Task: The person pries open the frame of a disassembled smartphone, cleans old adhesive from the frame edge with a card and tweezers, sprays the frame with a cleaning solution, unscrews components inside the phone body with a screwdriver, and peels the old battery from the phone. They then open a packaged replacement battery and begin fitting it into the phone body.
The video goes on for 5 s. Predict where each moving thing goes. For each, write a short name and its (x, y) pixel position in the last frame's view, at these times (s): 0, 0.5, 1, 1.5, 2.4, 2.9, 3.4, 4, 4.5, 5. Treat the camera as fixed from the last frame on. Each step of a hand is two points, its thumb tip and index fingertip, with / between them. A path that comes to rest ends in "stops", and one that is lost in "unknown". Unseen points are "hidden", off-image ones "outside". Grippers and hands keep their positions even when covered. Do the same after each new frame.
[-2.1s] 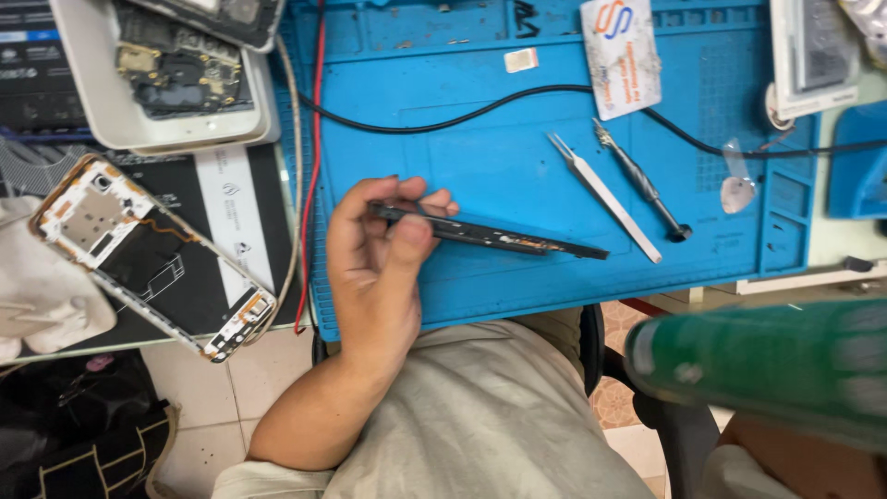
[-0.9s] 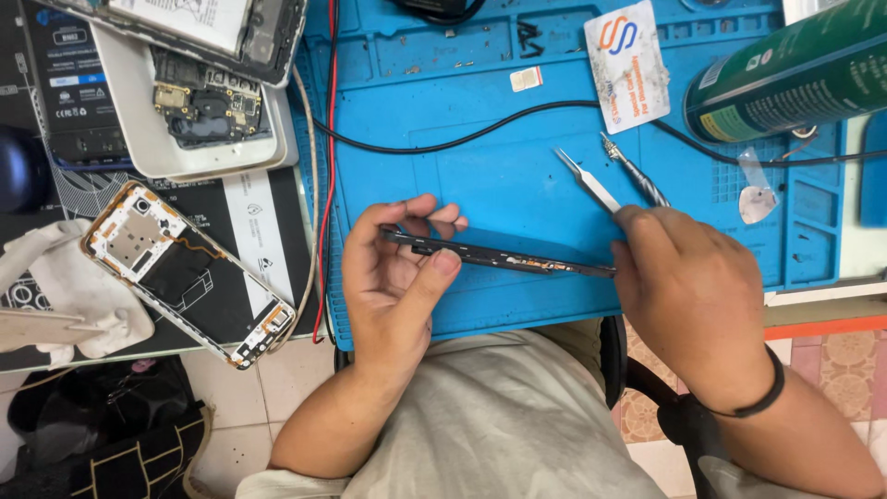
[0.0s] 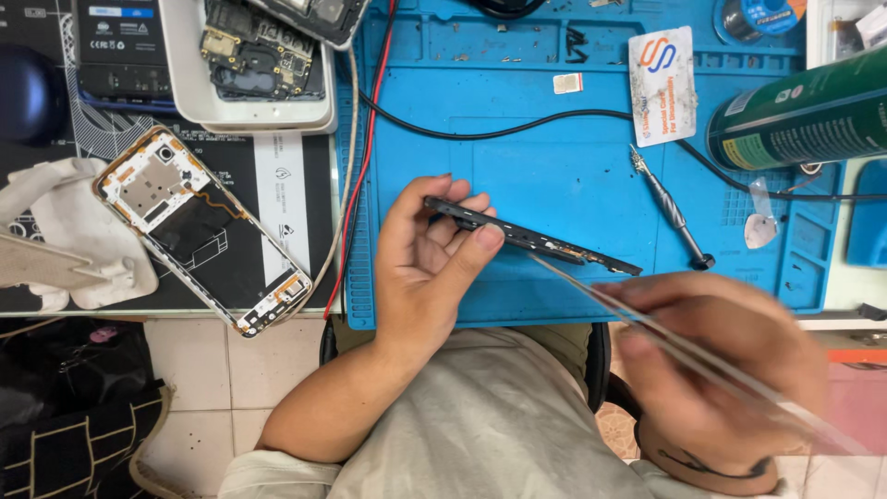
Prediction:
opened smartphone body: (531, 238) (535, 235) (531, 241) (526, 239) (520, 241) (512, 244) stops
metal tweezers: (700, 355) (624, 358) (672, 303) (680, 282) (661, 363) (652, 362) (696, 320) (688, 307) (630, 346) (679, 287)
silver phone battery with black edges: (518, 245) (524, 241) (519, 246) (516, 249) (506, 249) (499, 249) (495, 256) stops
left hand: (490, 242)/(450, 179) (499, 240)/(458, 178) (496, 246)/(460, 184) (490, 248)/(450, 175) (482, 247)/(443, 185) (481, 251)/(434, 181) (478, 253)/(432, 183) (474, 258)/(423, 178) (474, 249)/(417, 163) (479, 255)/(424, 171)
right hand: (627, 328)/(659, 322) (562, 311)/(596, 289) (580, 284)/(610, 261) (580, 276)/(601, 257) (571, 330)/(604, 303) (554, 319)/(585, 295) (570, 292)/(591, 270) (576, 288)/(595, 265) (544, 323)/(571, 292) (565, 275)/(586, 257)

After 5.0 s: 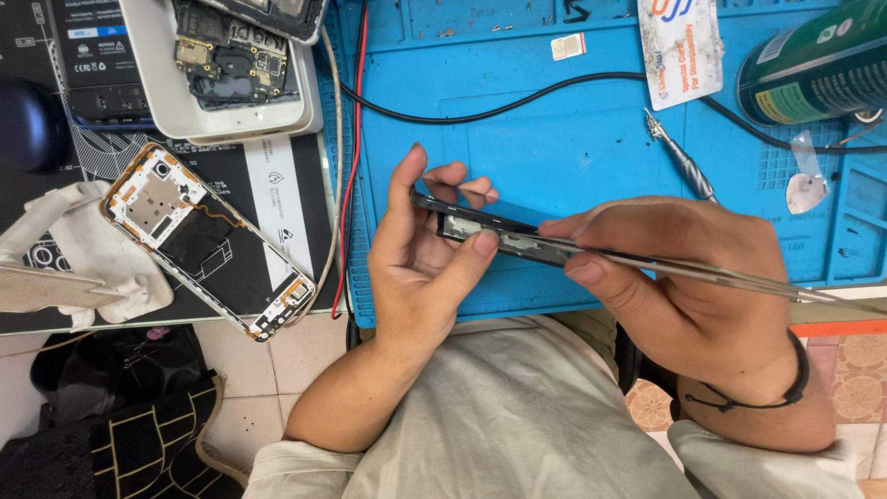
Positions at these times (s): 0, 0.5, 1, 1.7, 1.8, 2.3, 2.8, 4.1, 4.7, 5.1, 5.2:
opened smartphone body: (521, 230) (523, 223) (491, 202) (510, 169) (538, 189) (541, 249) (528, 253) (472, 226) (412, 211) (423, 196) (415, 196)
metal tweezers: (700, 273) (730, 326) (731, 207) (669, 185) stops
silver phone battery with black edges: (504, 243) (507, 235) (471, 213) (483, 185) (509, 205) (548, 275) (549, 291) (530, 264) (528, 229) (597, 230) (655, 231)
left hand: (490, 242)/(425, 159) (490, 232)/(419, 145) (434, 212)/(378, 170) (435, 203)/(376, 167) (467, 221)/(405, 188) (527, 344)/(517, 216) (542, 339)/(523, 193) (504, 311)/(484, 189) (430, 288)/(435, 206) (425, 268)/(455, 172) (415, 268)/(457, 166)
right hand: (577, 262)/(599, 240) (662, 301)/(683, 267) (690, 232)/(731, 207) (598, 235)/(592, 157) (592, 231)/(570, 144) (552, 276)/(540, 154) (547, 316)/(520, 169) (528, 293)/(464, 187) (570, 233)/(505, 152) (646, 231)/(615, 192) (703, 227)/(670, 192)

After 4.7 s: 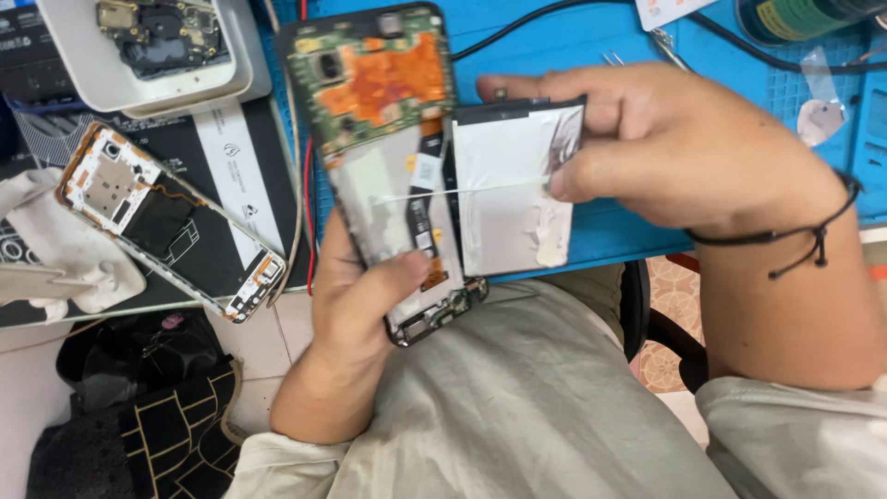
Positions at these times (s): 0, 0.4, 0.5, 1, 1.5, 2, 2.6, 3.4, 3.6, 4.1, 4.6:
opened smartphone body: (388, 177) (397, 161) (388, 161) (382, 158) (407, 165) (398, 152) (382, 140) (405, 140) (402, 134) stops
silver phone battery with black edges: (513, 189) (581, 185) (643, 181) (564, 181) (575, 187) (574, 177) (567, 171) (559, 168) (556, 165) (563, 164) (555, 159)
left hand: (413, 258)/(414, 172) (404, 237)/(431, 131) (393, 238)/(432, 125) (386, 229)/(423, 123) (414, 246)/(450, 145) (405, 214)/(440, 119) (387, 198)/(417, 94) (377, 177)/(436, 105) (419, 200)/(430, 88) (313, 152)/(430, 89) (318, 152)/(430, 91)
right hand: (557, 189)/(484, 106) (639, 180)/(604, 139) (702, 170)/(664, 134) (561, 231)/(549, 165) (583, 234)/(587, 139) (580, 216)/(576, 126) (601, 215)/(598, 129) (536, 192)/(557, 96) (525, 192)/(558, 101) (533, 196)/(563, 108) (518, 182)/(567, 97)

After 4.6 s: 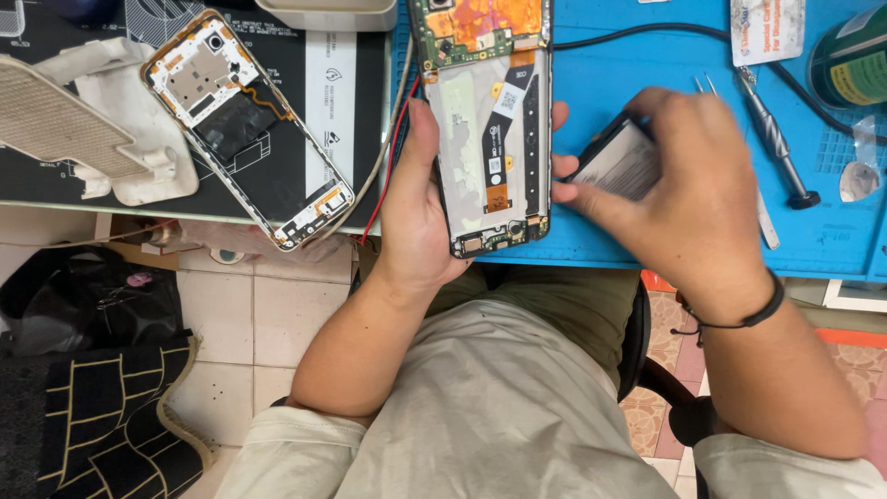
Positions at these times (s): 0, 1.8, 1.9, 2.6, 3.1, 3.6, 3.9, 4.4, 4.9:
opened smartphone body: (488, 108) (464, 113) (466, 107) (518, 123) (529, 128) (538, 135) (536, 128) stops
silver phone battery with black edges: (624, 164) (630, 138) stops
blue electric rotary tool: hidden outside (872, 383) (686, 265) (656, 230) (645, 226) (636, 233) (629, 248) (639, 253)
left hand: (404, 105)/(516, 81) (536, 172)/(483, 91) (539, 167)/(485, 86) (418, 96)/(552, 102) (552, 174)/(552, 108) (541, 171)/(552, 118) (541, 167)/(555, 119) (484, 114)/(560, 102) (469, 102)/(561, 103)
right hand: (566, 190)/(637, 116) outside outside (659, 287)/(677, 199) (629, 246)/(650, 166) (617, 244)/(640, 168) (612, 250)/(631, 178) (609, 265)/(618, 202) (623, 268)/(626, 211)

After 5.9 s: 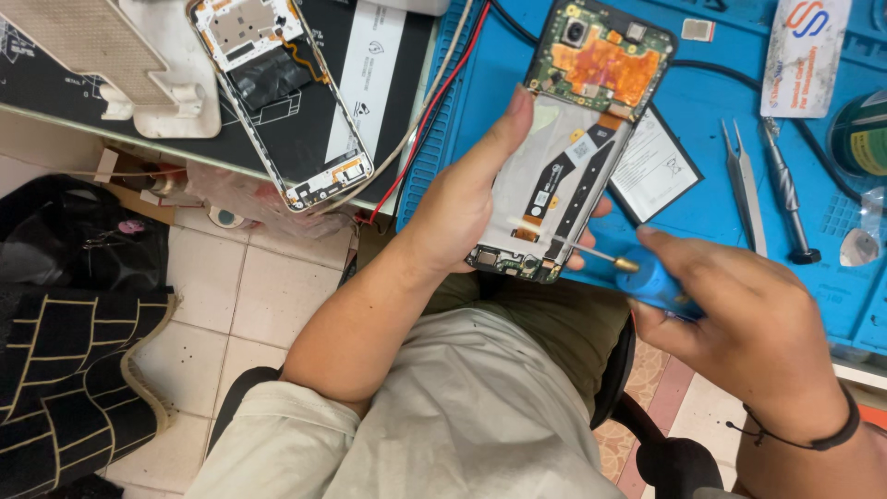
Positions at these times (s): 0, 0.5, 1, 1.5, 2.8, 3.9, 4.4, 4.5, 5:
opened smartphone body: (571, 144) (566, 147) (568, 149) (569, 148) (568, 154) (451, 120) (437, 121) (434, 131) (458, 174)
blue electric rotary tool: (658, 286) (663, 247) (652, 250) (649, 249) (654, 247) outside hidden hidden hidden
left hand: (512, 98)/(606, 130) (494, 100)/(598, 138) (497, 107)/(596, 140) (497, 107)/(595, 140) (498, 117)/(592, 148) (451, 179)/(490, 113) (448, 176)/(469, 102) (445, 180)/(457, 102) (466, 217)/(470, 159)
right hand: (640, 299)/(650, 231) (638, 261)/(674, 192) (627, 261)/(658, 198) (625, 260)/(656, 195) (627, 263)/(656, 200) outside unknown

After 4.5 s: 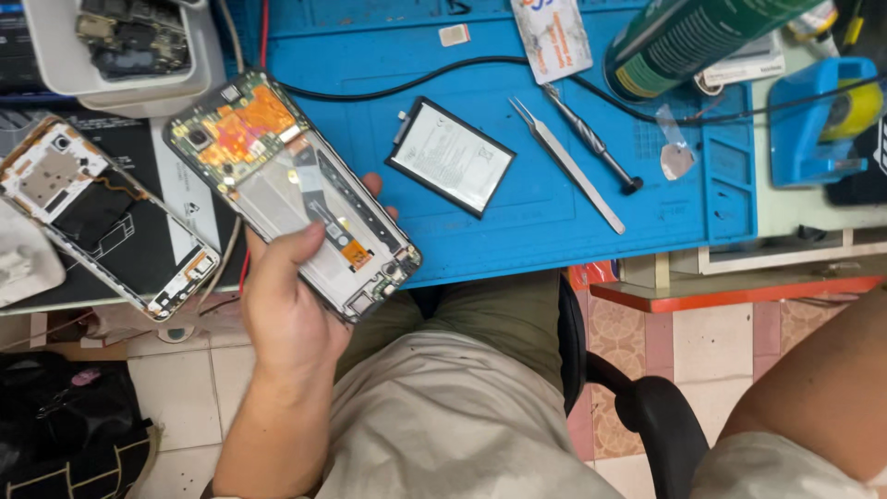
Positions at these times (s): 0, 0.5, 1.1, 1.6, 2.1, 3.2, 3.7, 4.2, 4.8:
opened smartphone body: (291, 194) (329, 223) (344, 221) (355, 252) (387, 188) (404, 205) stops
silver phone battery with black edges: (450, 157) (450, 157) (460, 148) (395, 83) (343, 74) stops
white replacement battery package: (744, 60) (744, 60) (744, 60) (744, 60) (744, 60) (744, 60) (744, 60) outside outside
left hand: (313, 235)/(303, 161) (352, 258)/(342, 204) (389, 253)/(374, 200) (399, 278)/(392, 231) (437, 209)/(440, 175) (384, 431)/(412, 330) (412, 435)/(437, 333) (440, 423)/(459, 323) (459, 433)/(483, 336)

